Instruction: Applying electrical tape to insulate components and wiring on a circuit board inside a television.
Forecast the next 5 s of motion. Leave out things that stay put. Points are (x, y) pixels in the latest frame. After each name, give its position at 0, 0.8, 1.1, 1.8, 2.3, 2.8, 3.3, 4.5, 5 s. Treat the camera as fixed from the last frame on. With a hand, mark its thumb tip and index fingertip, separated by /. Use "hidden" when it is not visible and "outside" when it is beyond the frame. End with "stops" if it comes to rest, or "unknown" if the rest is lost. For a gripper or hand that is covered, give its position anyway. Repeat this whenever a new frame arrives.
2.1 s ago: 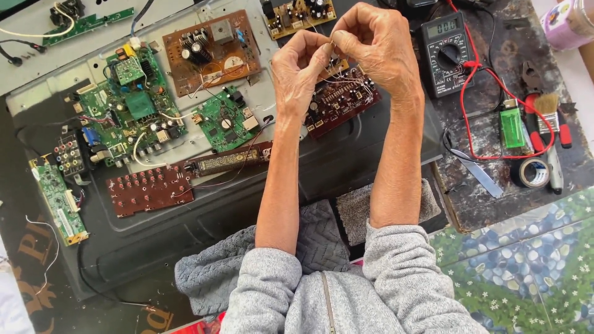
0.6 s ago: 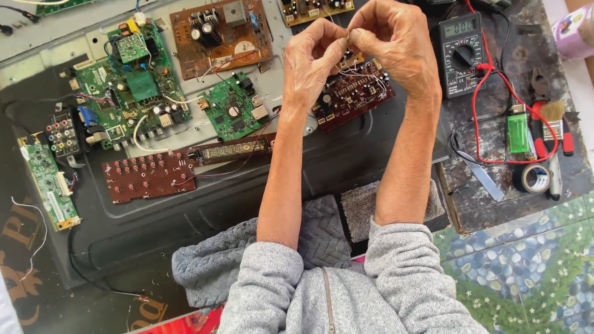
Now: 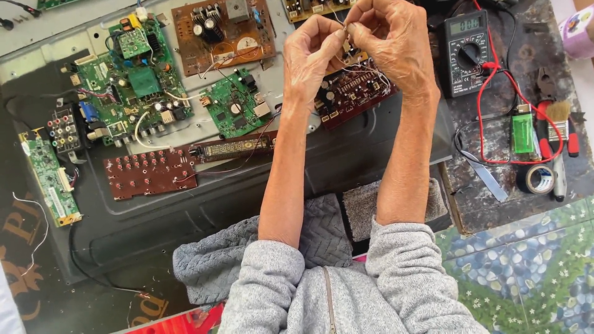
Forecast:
left hand: (343, 30)/(344, 38) (350, 35)/(349, 39) (348, 31)/(348, 37) (347, 38)/(347, 45) (345, 37)/(346, 46) (343, 39)/(344, 48) (350, 38)/(349, 48) (345, 34)/(346, 40) (351, 33)/(351, 43)
right hand: (355, 29)/(351, 29) (365, 37)/(362, 40) (358, 26)/(360, 33) (347, 26)/(347, 31) (348, 26)/(350, 29) (345, 34)/(348, 38) (348, 31)/(356, 27) (360, 24)/(376, 32) (347, 25)/(353, 23)

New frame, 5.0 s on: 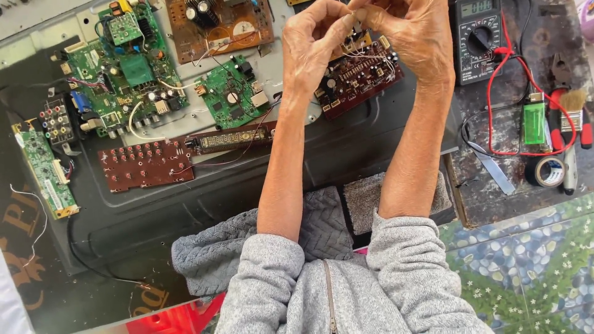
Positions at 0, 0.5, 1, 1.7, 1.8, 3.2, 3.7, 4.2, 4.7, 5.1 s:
thin white wire: (355, 13) (351, 11) (350, 15) (354, 12) (353, 13) (352, 8) (353, 10) (353, 10) (366, 6) (366, 6)
left hand: (354, 14)/(353, 26) (351, 16)/(353, 24) (349, 20)/(347, 29) (349, 14)/(349, 25) (350, 14)/(349, 25) (343, 10)/(347, 10) (341, 9)/(346, 5) (345, 11)/(348, 12) (351, 13)/(353, 14) (350, 9)/(354, 10)
right hand: (350, 6)/(356, 4) (354, 7)/outside (353, 8)/(356, 8) (354, 7)/outside (353, 7)/outside (359, 10)/(363, 11) (359, 7)/(366, 12) (364, 10)/(365, 4) (386, 5)/(392, 10) outside/(400, 6)

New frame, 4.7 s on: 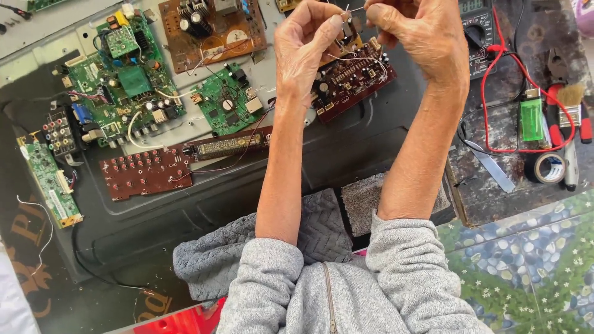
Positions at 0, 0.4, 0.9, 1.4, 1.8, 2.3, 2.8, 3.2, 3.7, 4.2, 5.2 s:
thin white wire: (352, 10) (352, 10) (350, 16) (347, 16) (346, 15) (347, 16) (348, 11) (343, 10) (343, 13) (355, 15) (361, 25)
right hand: (372, 8)/(377, 12) (379, 2)/(386, 8) (358, 17)/(358, 12) (354, 18)/(356, 13) (358, 17)/(351, 14) (356, 16)/(353, 10) (355, 11)/(356, 12) (354, 14)/(354, 8) (353, 11)/(352, 3) (352, 15)/(350, 14) (552, 66)/(546, 78)

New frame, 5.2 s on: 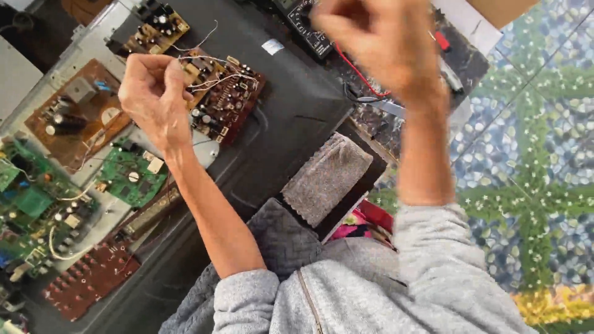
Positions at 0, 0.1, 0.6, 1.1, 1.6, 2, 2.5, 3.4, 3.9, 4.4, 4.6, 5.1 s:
black electrical tape roll: (425, 91) (425, 91) (434, 87) (340, 61) (143, 6) (132, 41) (108, 38) (110, 45) (92, 31) (98, 32) (98, 33) (95, 38)
thin white wire: (193, 58) (199, 58) (192, 59) (175, 52) (179, 59) hidden hidden hidden hidden hidden hidden hidden
left hand: (176, 59)/(178, 64) (179, 61)/(181, 66) (174, 64)/(179, 63) (177, 60)/(178, 72) (166, 67)/(170, 67) (122, 57)/(144, 52) (137, 61)/(132, 52) (120, 62)/(122, 48) (127, 60)/(118, 49) (119, 58)/(109, 43) (116, 60)/(109, 43) (100, 64)/(104, 46)
right hand: (355, 20)/(355, 32) (420, 62)/(425, 61) (429, 97)/(433, 98) unknown

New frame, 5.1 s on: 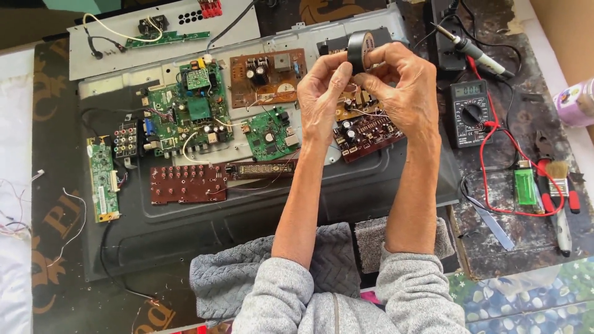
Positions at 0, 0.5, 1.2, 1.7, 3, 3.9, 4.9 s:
black electrical tape roll: (360, 52) (356, 53) (348, 56) (341, 63) (338, 62) (359, 69) (375, 75)
left hand: (348, 67)/(351, 57) (346, 68)/(347, 59) (340, 70)/(342, 65) (330, 73)/(327, 78) (327, 73)/(324, 76) (347, 81)/(354, 63) (369, 88)/(370, 79)
right hand: (353, 77)/(360, 69) (347, 78)/(354, 70) (343, 82)/(350, 74) (338, 89)/(342, 83) (335, 84)/(342, 80) (375, 54)/(373, 74) (385, 42)/(378, 61)

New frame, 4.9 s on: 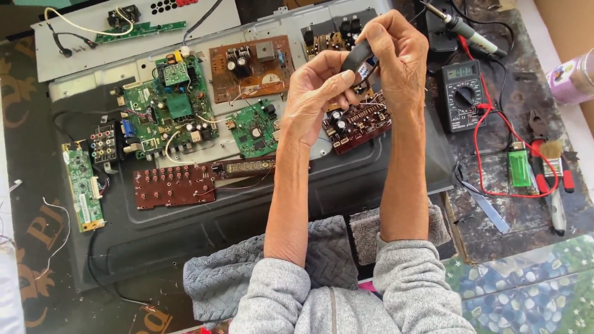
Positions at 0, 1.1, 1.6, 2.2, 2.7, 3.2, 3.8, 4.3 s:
black electrical tape roll: (361, 61) (357, 66) (362, 53) (353, 66) (365, 64) (349, 64) (345, 55) (357, 58)
left hand: (355, 75)/(356, 65) (351, 76)/(345, 82) (349, 64)/(358, 66) (341, 68)/(340, 77) (359, 82)/(351, 33) (355, 75)/(338, 51) (347, 65)/(339, 49) (346, 70)/(352, 60)
right hand: (370, 24)/(363, 46) (364, 42)/(358, 53) (379, 26)/(358, 32) (362, 40)/(353, 42) (369, 30)/(365, 40) (364, 25)/(348, 51) (360, 44)/(355, 45) (370, 34)/(360, 40)

